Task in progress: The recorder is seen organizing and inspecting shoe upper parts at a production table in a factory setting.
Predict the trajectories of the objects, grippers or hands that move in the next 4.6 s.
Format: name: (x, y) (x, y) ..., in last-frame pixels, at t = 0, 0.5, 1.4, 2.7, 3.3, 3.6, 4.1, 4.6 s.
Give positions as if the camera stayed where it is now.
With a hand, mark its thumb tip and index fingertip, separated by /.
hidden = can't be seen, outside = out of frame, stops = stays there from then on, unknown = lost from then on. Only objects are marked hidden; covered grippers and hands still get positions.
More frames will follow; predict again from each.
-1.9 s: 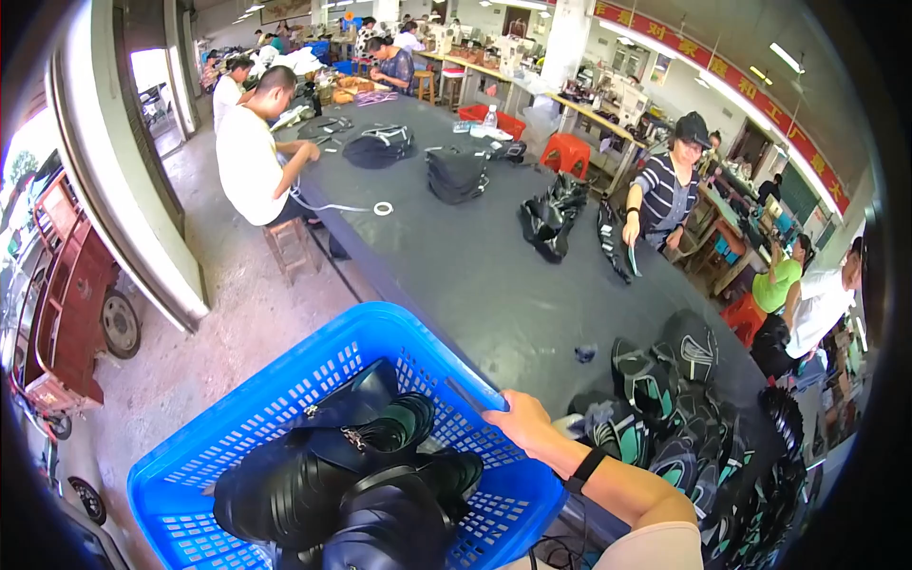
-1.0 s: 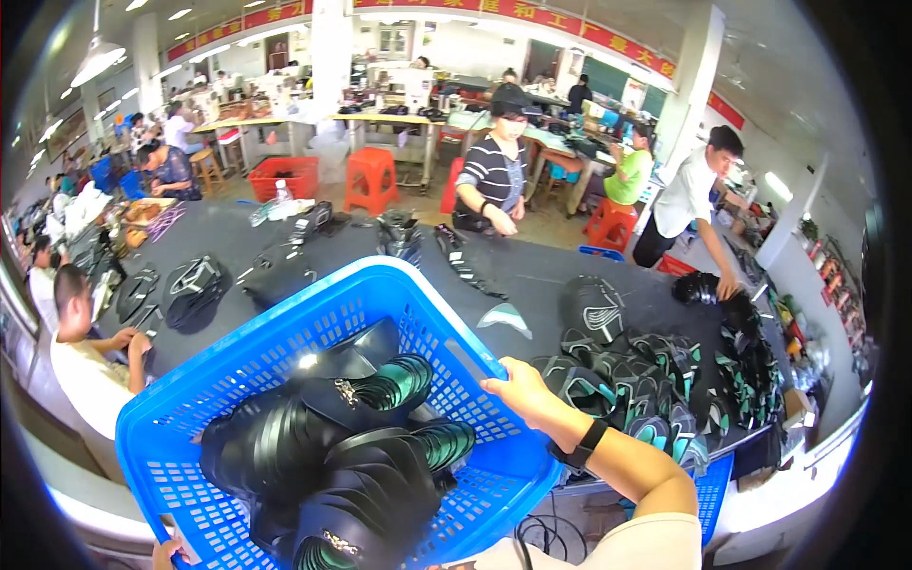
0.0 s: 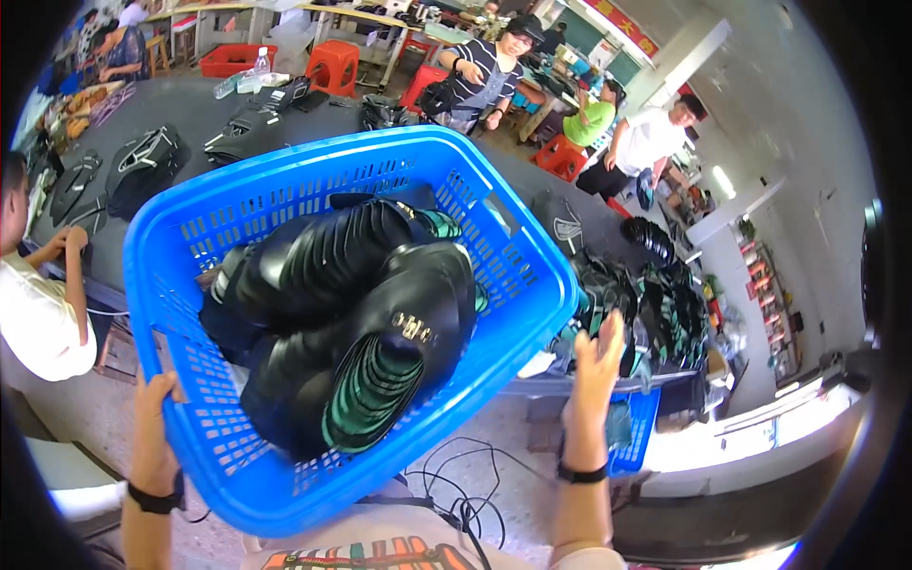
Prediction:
blue plastic basket: (342, 321) (358, 321) (483, 270) (477, 233) (483, 234) (477, 234) (461, 233) (455, 231)
thick stack of black shoe uppers with green lining: (399, 339) (400, 342) (558, 267) (561, 237) (632, 278) (625, 257) (542, 247) (542, 254)
small stack of black shoe uppers with green lining: (406, 211) (421, 219) (478, 185) (484, 178) (484, 178) (484, 178) (484, 178) (463, 182)
left hand: (164, 371)/(169, 390) (164, 354)/(168, 342) (429, 353)/(386, 330) (410, 344)/(424, 334) (402, 349)/(407, 337) (402, 350)/(406, 342) (413, 352)/(423, 343) (421, 359)/(431, 343)
right hand: (578, 334)/(616, 313) (418, 384)/(467, 367) (576, 290)/(576, 271) (550, 258)/(557, 255) (679, 332)/(655, 307) (684, 311)/(648, 288) (522, 267)/(546, 261) (470, 189)/(458, 169)

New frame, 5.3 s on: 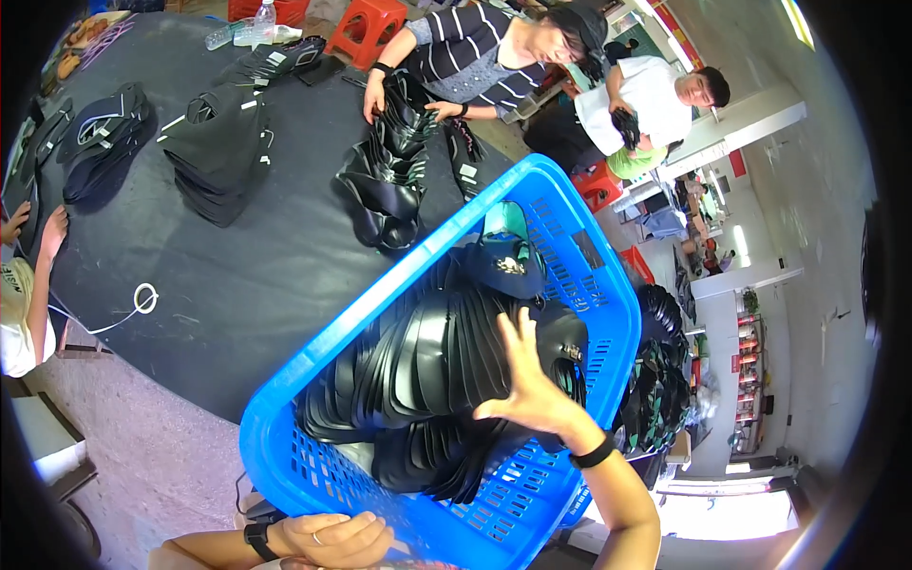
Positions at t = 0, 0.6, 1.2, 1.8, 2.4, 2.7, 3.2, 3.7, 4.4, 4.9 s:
blue plastic basket: (449, 378) (448, 378) (442, 381) (439, 376) (449, 388) (457, 389) (448, 398) (443, 396) (439, 386) (447, 379)
small stack of black shoe uppers with green lining: (506, 264) (506, 264) (567, 269) (569, 268) (530, 329) (530, 329) (524, 329) (579, 321) (573, 336) (569, 344)
left hand: (373, 543)/(388, 531) (376, 542)/(386, 532) (375, 539)/(384, 529) (374, 545)/(378, 529) (384, 536)/(390, 528) (391, 532)/(398, 524) (393, 534)/(402, 530) (387, 535)/(393, 529) (379, 537)/(385, 528) (500, 449)/(503, 431)
right hand: (474, 415)/(506, 316) (494, 368)/(525, 315) (611, 256)/(599, 246) (613, 256)/(599, 246) (395, 429)/(362, 403) (385, 416)/(362, 398) (560, 328)/(545, 318) (635, 318)/(643, 291) (629, 338)/(637, 314) (617, 354)/(626, 322)

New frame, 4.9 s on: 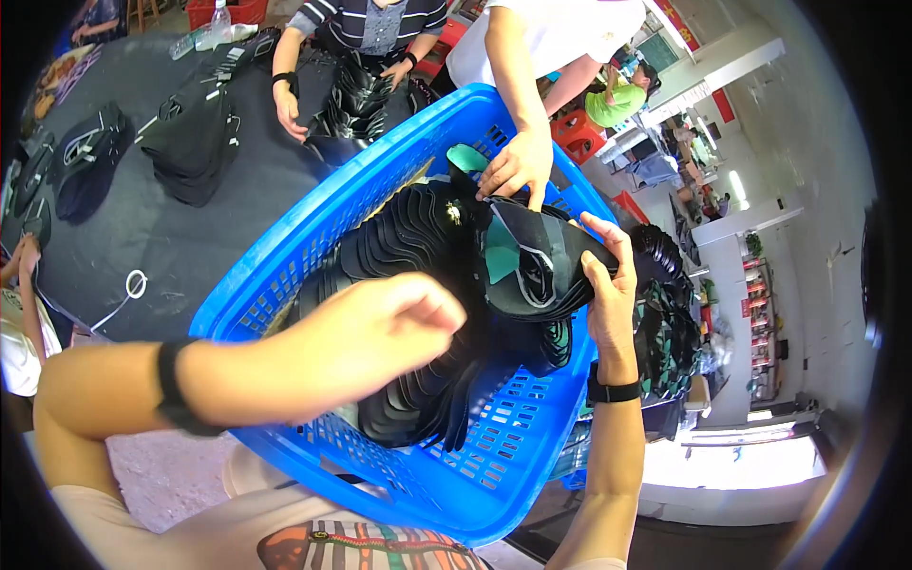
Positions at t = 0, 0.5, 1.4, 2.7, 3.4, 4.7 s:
small stack of black shoe uppers with green lining: (539, 259) (553, 268) (566, 271) (552, 265) (561, 261) (561, 261)
left hand: (443, 350)/(450, 334) (576, 254)/(547, 256) (571, 320)/(567, 271) (563, 298)/(569, 264) (321, 525)/(341, 509) (336, 314)/(347, 227)
right hand: (586, 256)/(590, 220) (602, 271)/(598, 250) (628, 290)/(615, 276) (622, 286)/(611, 266) (345, 373)/(310, 347) (484, 199)/(474, 196)

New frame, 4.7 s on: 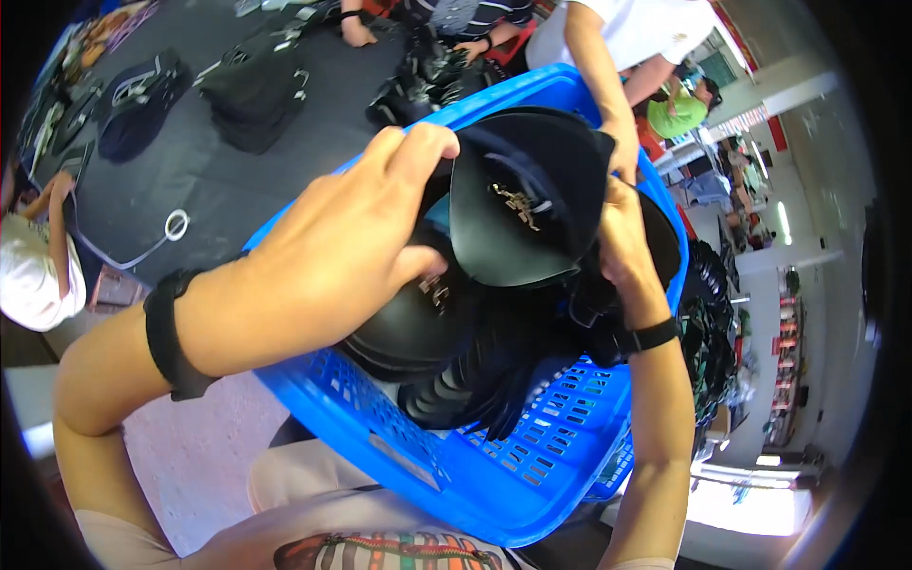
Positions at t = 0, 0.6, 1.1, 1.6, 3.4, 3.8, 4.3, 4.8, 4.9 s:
thin stack of black shoe uppers with gold buckle: (524, 199) (498, 221) (492, 242) (487, 242) (627, 318) (627, 318) hidden hidden hidden
stack of black shoe uppers with green heel lining: hidden hidden hidden hidden (498, 366) (578, 367) (599, 309) (602, 319) (599, 320)
left hand: (419, 263)/(456, 160) (452, 241)/(485, 230) (482, 291)/(494, 261) (471, 219)/(485, 212) (471, 403)/(487, 414) (585, 341)/(584, 334) (631, 240)/(611, 248) (599, 281)/(617, 246) (588, 279)/(606, 251)
right hand: (574, 174)/(561, 171) (556, 161)/(545, 199) (561, 151)/(547, 186) (558, 162)/(537, 192) (591, 525)/(590, 514) (616, 515)/(610, 504) (632, 452)/(622, 441) (623, 453)/(622, 440) (625, 479)/(623, 467)

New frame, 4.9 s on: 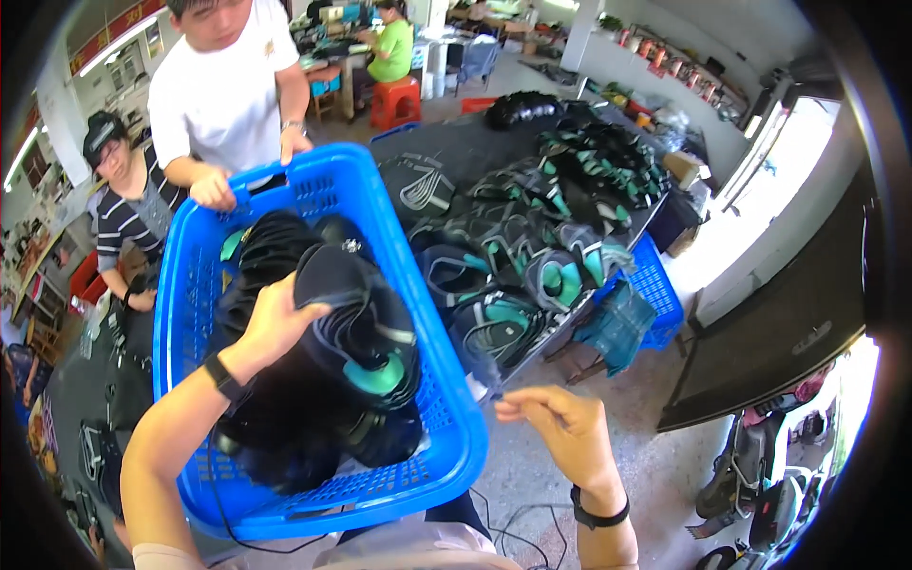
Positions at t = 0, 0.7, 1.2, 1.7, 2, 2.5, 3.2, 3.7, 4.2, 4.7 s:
stack of black shoe uppers with grey trim: (499, 331) (499, 331) (499, 331) (499, 331) (499, 331) (499, 331) (494, 340) (487, 342) (487, 342) (476, 323)
left hand: (326, 310)/(320, 276) (539, 531)/(529, 518) (522, 446)/(517, 445) (547, 367)/(540, 365) (560, 369)/(551, 367) (535, 378)/(526, 378) (528, 377)/(508, 384) (490, 368)/(487, 392) (495, 349)/(480, 380) (497, 342)/(458, 358)
right hand: (526, 404)/(514, 395) (646, 390)/(632, 379) (617, 381)/(599, 371) (581, 303)/(572, 305) (557, 275)/(545, 279) (467, 273)/(456, 259) (500, 341)/(480, 336) (536, 330)/(522, 330) (559, 318)/(546, 322) (559, 314)/(546, 318)

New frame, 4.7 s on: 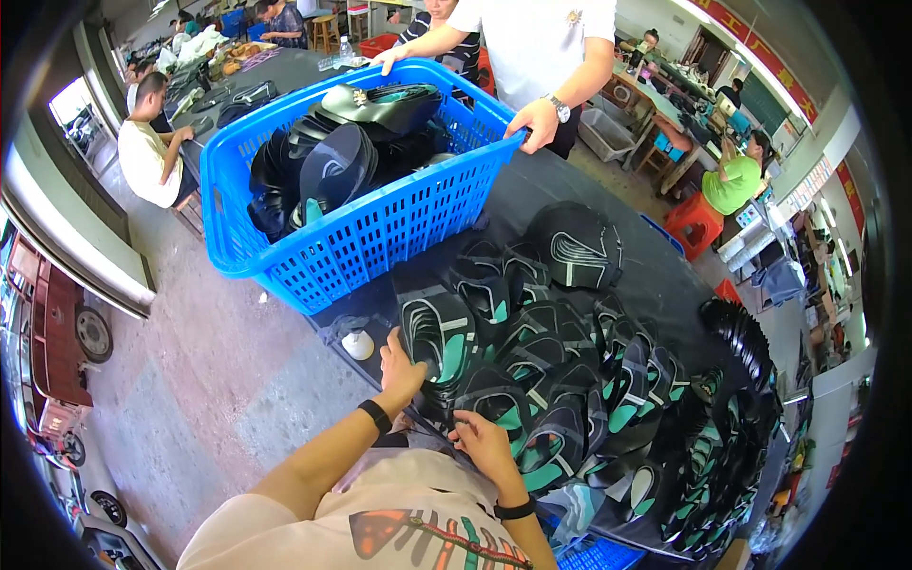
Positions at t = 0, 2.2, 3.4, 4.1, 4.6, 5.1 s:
stack of black shoe uppers with grey trim: (435, 338) (410, 336) stops
small black device: hidden hidden hidden hidden (333, 483) (351, 494)
left hand: (423, 367)/(396, 329) (387, 429)/(388, 422) (359, 455)/(356, 448) (360, 460)/(364, 455) (341, 486)/(346, 485) (363, 491)/(371, 487)
right hand: (461, 426)/(457, 415) (552, 524)/(553, 507) (731, 418)/(739, 418) outside outside outside

